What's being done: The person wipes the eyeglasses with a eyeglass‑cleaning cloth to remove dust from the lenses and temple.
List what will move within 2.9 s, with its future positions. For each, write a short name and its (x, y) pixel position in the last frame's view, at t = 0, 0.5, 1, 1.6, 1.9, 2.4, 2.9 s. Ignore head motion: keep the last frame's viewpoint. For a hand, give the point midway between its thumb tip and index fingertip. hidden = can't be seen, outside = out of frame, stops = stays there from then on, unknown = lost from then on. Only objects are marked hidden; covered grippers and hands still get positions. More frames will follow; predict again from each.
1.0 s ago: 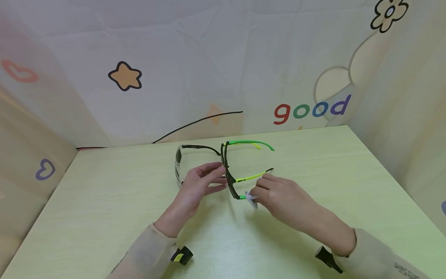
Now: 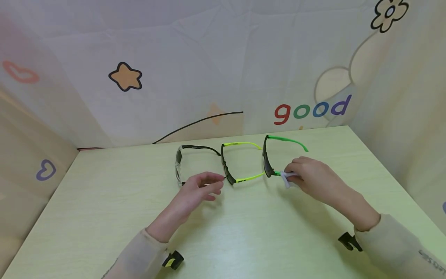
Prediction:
pale lavender cleaning cloth: (287, 179) (294, 171) (294, 169) (296, 168) (299, 163) (316, 169) (319, 190)
left hand: (224, 179) (224, 182) (224, 183) (225, 185) (225, 186) (225, 188) (224, 191)
right hand: (285, 176) (289, 169) (290, 166) (292, 163) (295, 161) (308, 164) (313, 182)

